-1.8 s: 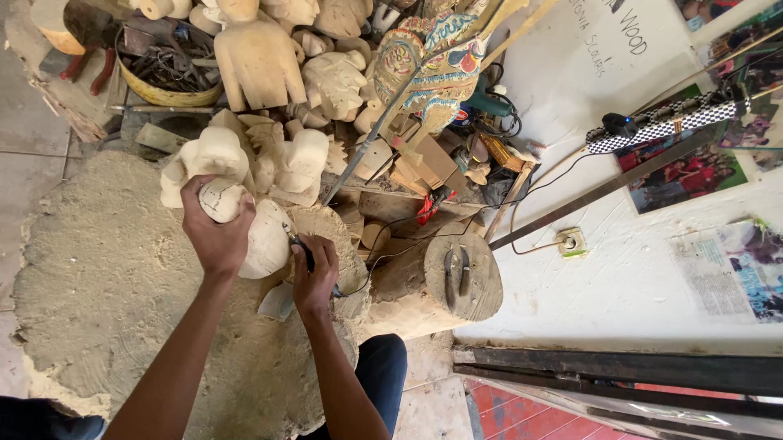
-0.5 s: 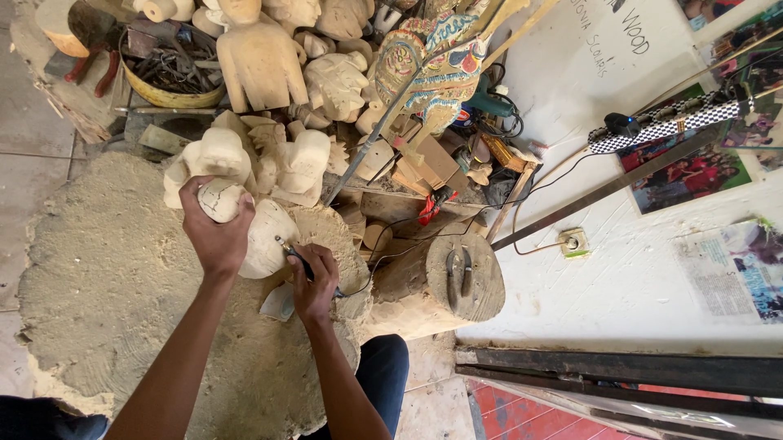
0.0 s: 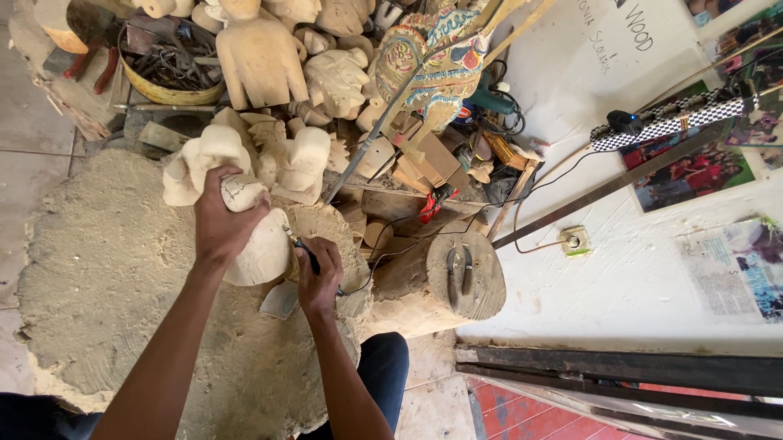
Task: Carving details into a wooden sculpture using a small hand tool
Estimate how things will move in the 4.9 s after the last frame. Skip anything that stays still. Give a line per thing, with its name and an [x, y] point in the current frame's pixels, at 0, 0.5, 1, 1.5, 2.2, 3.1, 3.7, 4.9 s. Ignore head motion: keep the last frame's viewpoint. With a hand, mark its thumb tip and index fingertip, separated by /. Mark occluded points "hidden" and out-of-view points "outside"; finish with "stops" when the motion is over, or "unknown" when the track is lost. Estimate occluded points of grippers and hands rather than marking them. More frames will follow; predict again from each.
right hand: [302, 245]/[302, 238] [295, 246]/[297, 240] [294, 249]/[296, 242] [288, 255]/[292, 247] [293, 248]/[297, 241] [291, 253]/[294, 246] [298, 243]/[301, 236] [300, 243]/[302, 236]

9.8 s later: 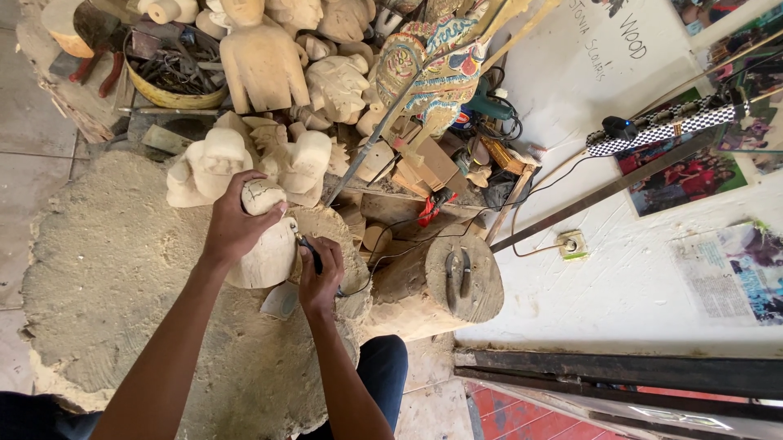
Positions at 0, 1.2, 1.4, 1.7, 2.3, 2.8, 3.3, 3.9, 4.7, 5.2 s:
left hand: [281, 207]/[261, 174] [279, 207]/[258, 176] [279, 207]/[259, 176] [279, 206]/[259, 175] [280, 205]/[258, 175] [279, 203]/[255, 175] [274, 214]/[241, 174] [274, 214]/[252, 171] stops
right hand: [304, 243]/[306, 236] [308, 240]/[309, 233] [307, 242]/[307, 234] [307, 243]/[306, 236] [300, 248]/[302, 240] [296, 255]/[297, 247] [313, 248]/[313, 241] [296, 257]/[299, 252] stops

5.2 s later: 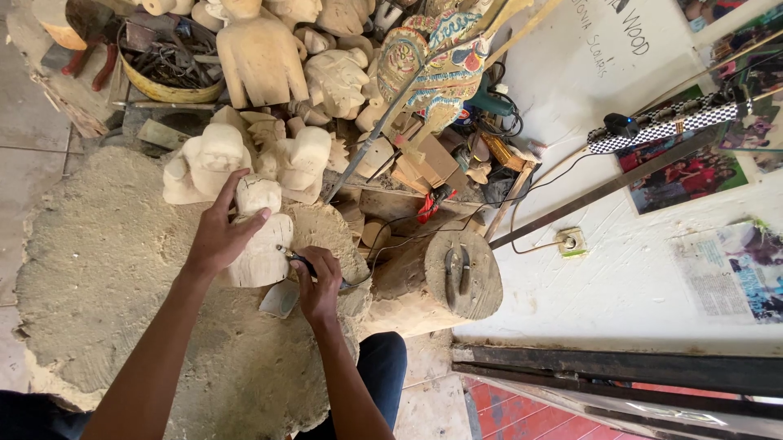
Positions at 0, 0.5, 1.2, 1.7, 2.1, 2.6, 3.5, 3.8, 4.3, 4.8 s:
corded rotary carving tool: [311, 268] [316, 258] [314, 264] [314, 263] [316, 257] [314, 265] [320, 251] [319, 253] [317, 257] [317, 261]

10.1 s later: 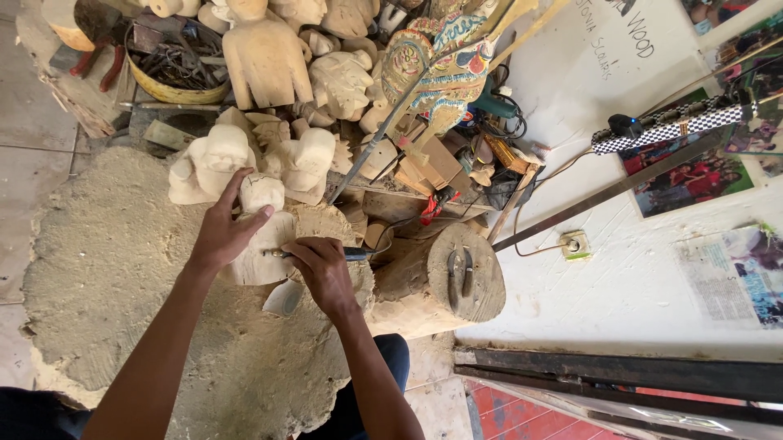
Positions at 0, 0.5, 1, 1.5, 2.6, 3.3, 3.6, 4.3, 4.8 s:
corded rotary carving tool: [321, 253] [321, 255] [324, 259] [322, 257] [324, 274] [326, 271] [323, 269] [323, 276] [317, 261]
right hand: [290, 259]/[288, 248] [281, 263]/[279, 255] [285, 269]/[283, 260] [292, 262]/[290, 252] [300, 275]/[296, 267] [303, 273]/[301, 265] [301, 271]/[297, 261] [293, 284]/[288, 270] [273, 258]/[277, 251]

